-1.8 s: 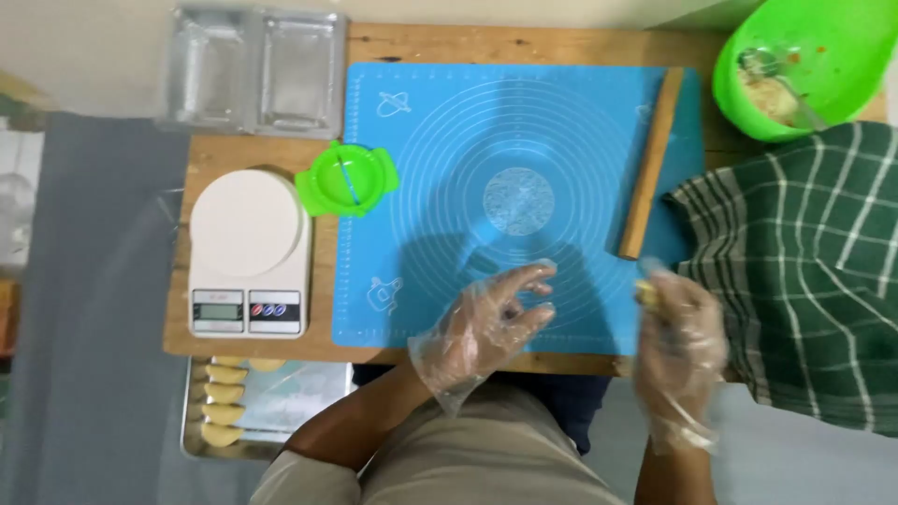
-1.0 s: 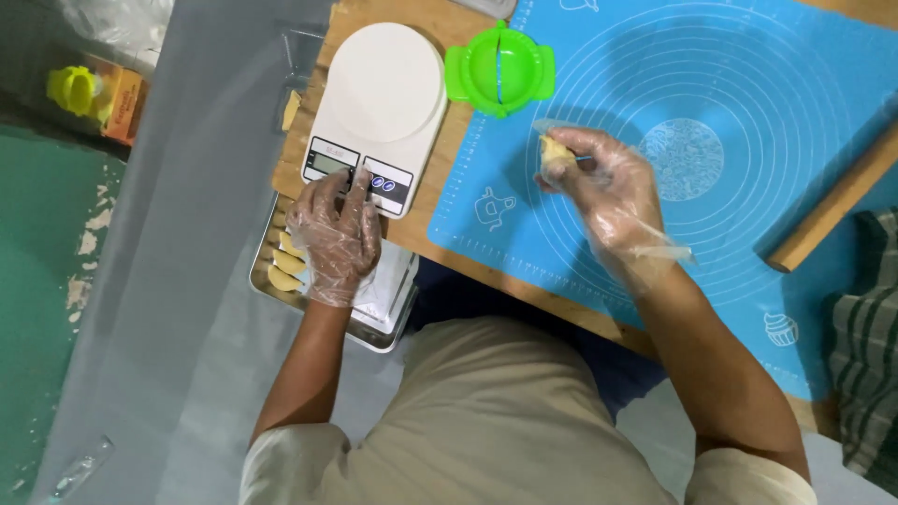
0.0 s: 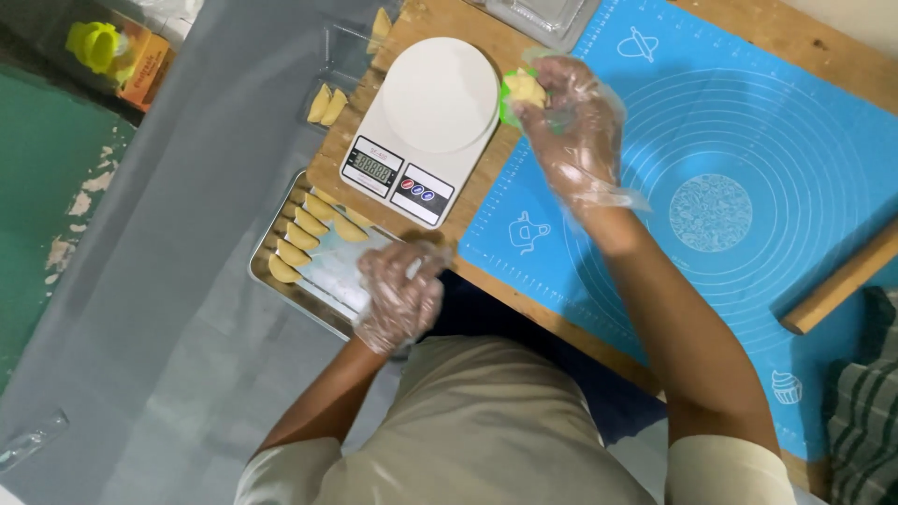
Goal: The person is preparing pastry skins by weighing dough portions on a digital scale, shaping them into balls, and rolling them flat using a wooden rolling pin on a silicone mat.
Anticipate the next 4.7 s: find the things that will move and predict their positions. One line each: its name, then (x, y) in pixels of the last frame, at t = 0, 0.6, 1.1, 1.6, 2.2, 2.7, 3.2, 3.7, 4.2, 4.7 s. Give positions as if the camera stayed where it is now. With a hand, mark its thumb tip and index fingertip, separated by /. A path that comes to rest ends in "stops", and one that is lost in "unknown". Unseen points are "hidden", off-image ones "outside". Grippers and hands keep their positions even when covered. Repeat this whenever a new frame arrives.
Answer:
yellow dough portion: (525, 90) (476, 56) (539, 48) (520, 47) (438, 85) (432, 93) (444, 81) stops
left hand: (432, 274)/(444, 252) (449, 300)/(472, 276) (442, 292)/(464, 271) (439, 293)/(463, 267) (435, 293)/(456, 269) (433, 290)/(456, 266) (450, 285)/(471, 262) (443, 282)/(468, 256) (426, 147)/(411, 95) (421, 78)/(420, 51)
right hand: (517, 98)/(529, 68) (480, 66)/(478, 41) (536, 51)/(544, 24) (521, 48)/(528, 29) (449, 95)/(441, 69) (422, 113)/(434, 83) outside outside (666, 0)/outside (517, 84)/(530, 32)

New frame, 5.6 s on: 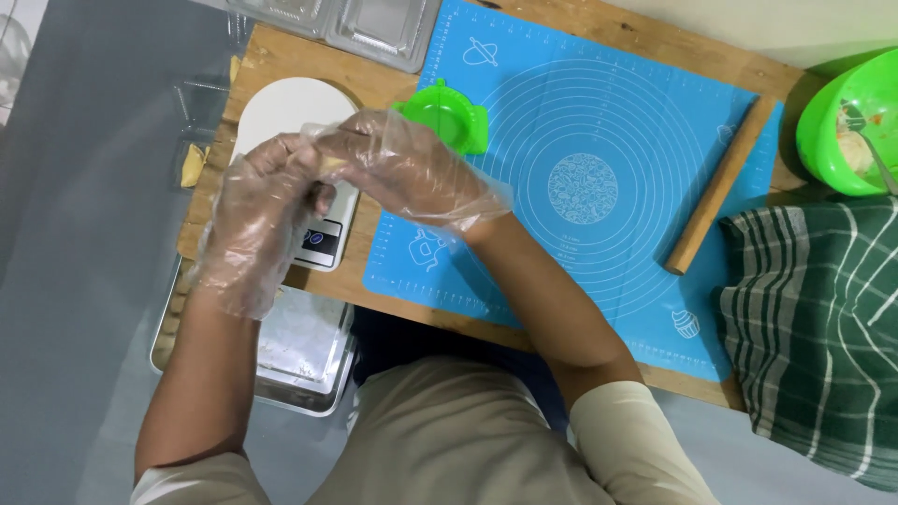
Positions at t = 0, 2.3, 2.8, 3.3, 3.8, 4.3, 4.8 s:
yellow dough portion: (328, 160) (286, 134) (283, 135) (148, 105) (265, 143) (319, 173) (274, 142)
small dough scrap: hidden hidden hidden hidden (391, 110) (374, 154) hidden
left hand: (316, 151)/(334, 156) (138, 81)/(127, 51) (276, 131)/(273, 140) (123, 75)/(122, 82) (300, 150)/(253, 127) (347, 160)/(331, 167) (295, 148)/(298, 130)
right hand: (337, 165)/(321, 148) outside (522, 11)/(527, 7) (464, 40)/(472, 51) (368, 118)/(362, 100) (352, 162)/(353, 160) (457, 44)/(462, 58)

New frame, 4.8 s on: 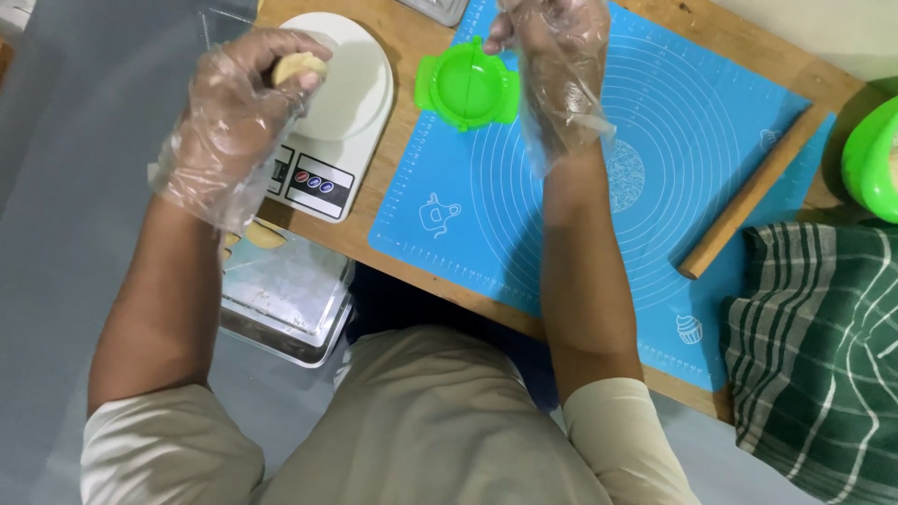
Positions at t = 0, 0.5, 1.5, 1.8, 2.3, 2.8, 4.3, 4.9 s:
yellow dough portion: (297, 67) (272, 31) (322, 69) stops
small dough scrap: hidden hidden hidden (767, 39) (765, 401) hidden hidden hidden
green checkered towel: (819, 356) (819, 356) (819, 356) (819, 356) (819, 356) (819, 356) outside outside
left hand: (319, 77)/(325, 57) (297, 59)/(274, 39) (248, 28)/(221, 2) (543, 237)/(558, 207) (744, 343)/(698, 336) (828, 360)/(757, 353) (823, 290)/(809, 286) (853, 312)/(837, 308)
right hand: outside outside outside (733, 22)/(729, 9) (760, 399)/(780, 382) (687, 367)/(691, 362) (734, 351)/(753, 352) (749, 355)/(761, 363)

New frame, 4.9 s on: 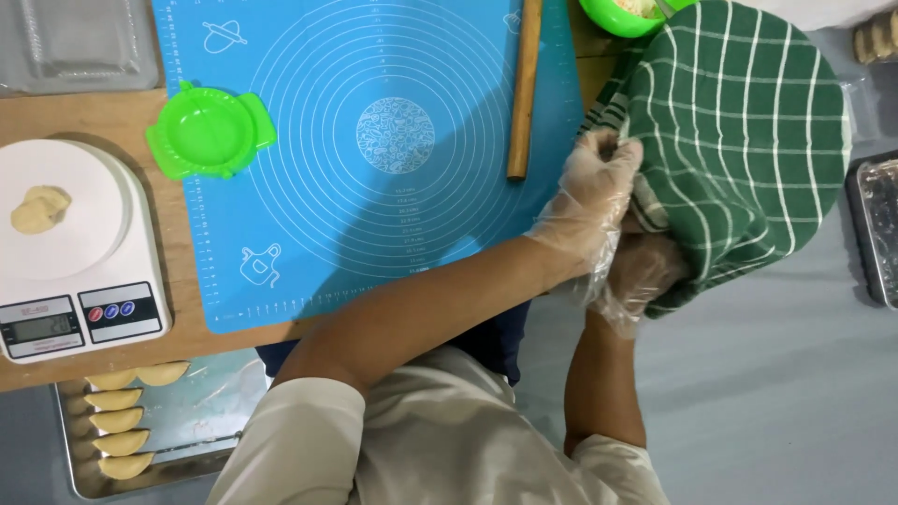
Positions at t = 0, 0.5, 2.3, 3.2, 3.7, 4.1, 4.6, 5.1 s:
yellow dough portion: (39, 209) (39, 209) (39, 209) (70, 196) (236, 113) (379, 104) (381, 110) (385, 112)
green checkered towel: (730, 143) (733, 146) (689, 154) stops
wooden rolling pin: (525, 81) (525, 81) (525, 81) (542, 67) (567, 74) (561, 84) stops
left hand: (641, 141)/(637, 143) (651, 149)/(636, 141) (303, 253)/(297, 226) (55, 210)/(45, 211) (225, 121)/(243, 81) (388, 100)/(384, 94) (405, 125)/(387, 102) (394, 114)/(382, 107)
right hand: (608, 223)/(619, 223) (636, 236)/(644, 244) (752, 292)/(760, 282) (504, 160)/(518, 153) (533, 139)/(550, 136) (377, 124)/(376, 77) (375, 114)/(373, 81) (393, 134)/(392, 93)

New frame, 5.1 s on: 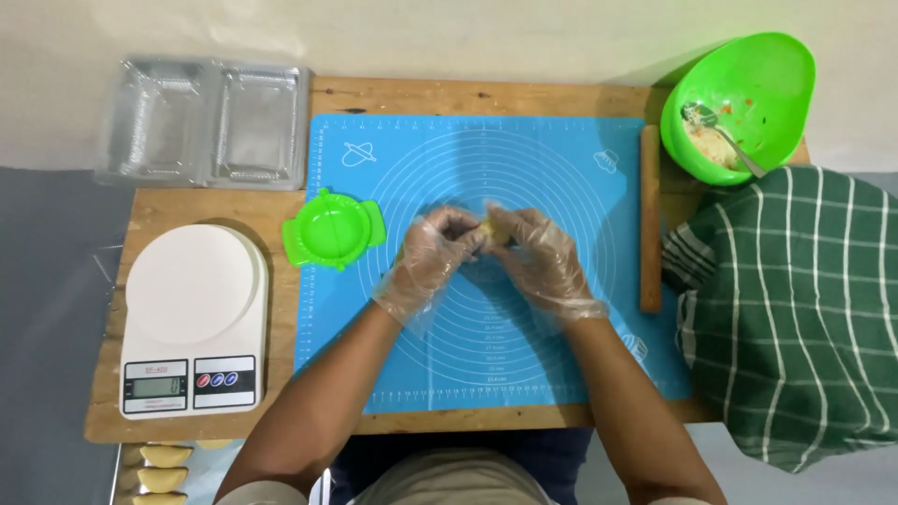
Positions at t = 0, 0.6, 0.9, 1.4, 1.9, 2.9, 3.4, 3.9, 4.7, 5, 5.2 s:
left hand: (493, 230)/(481, 222) (492, 233)/(478, 221) (482, 230)/(473, 215) (475, 224)/(467, 215) (480, 233)/(471, 225) (480, 239)/(472, 230) (481, 228)/(469, 222) (481, 231)/(471, 216) (489, 232)/(483, 221) (489, 233)/(479, 225) (483, 227)/(473, 220)
right hand: (488, 246)/(493, 213) (486, 245)/(483, 236) (469, 252)/(482, 206) (464, 250)/(475, 210) (479, 241)/(481, 218) (485, 242)/(485, 222) (493, 243)/(491, 230) (489, 246)/(486, 222) (481, 242)/(479, 222) (494, 243)/(483, 229) (479, 244)/(468, 227)

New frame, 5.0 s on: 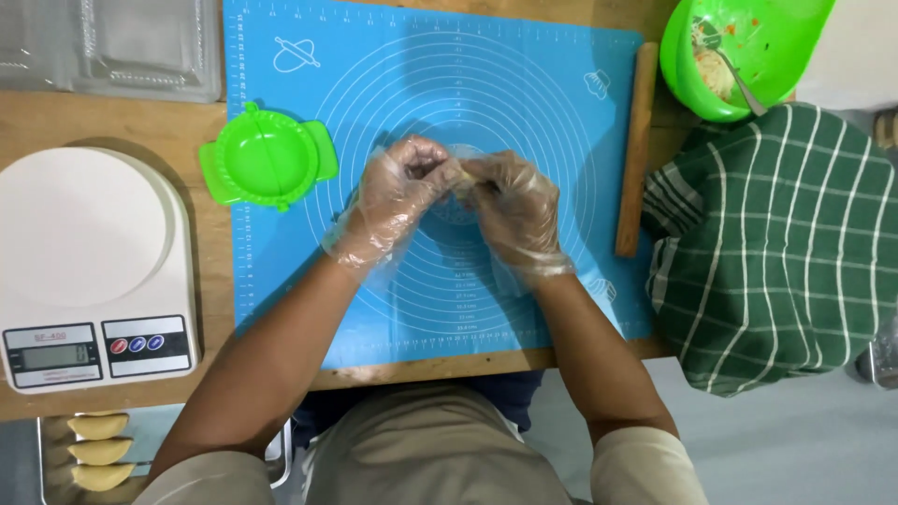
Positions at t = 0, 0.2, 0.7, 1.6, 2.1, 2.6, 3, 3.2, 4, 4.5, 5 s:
right hand: (468, 180)/(457, 163) (451, 181)/(440, 161) (460, 190)/(457, 153) (452, 188)/(458, 156) (455, 184)/(468, 165) (460, 175)/(468, 162) (468, 174)/(479, 166) (462, 176)/(472, 160) (464, 175)/(474, 167) (467, 176)/(469, 164) (468, 180)/(475, 170)

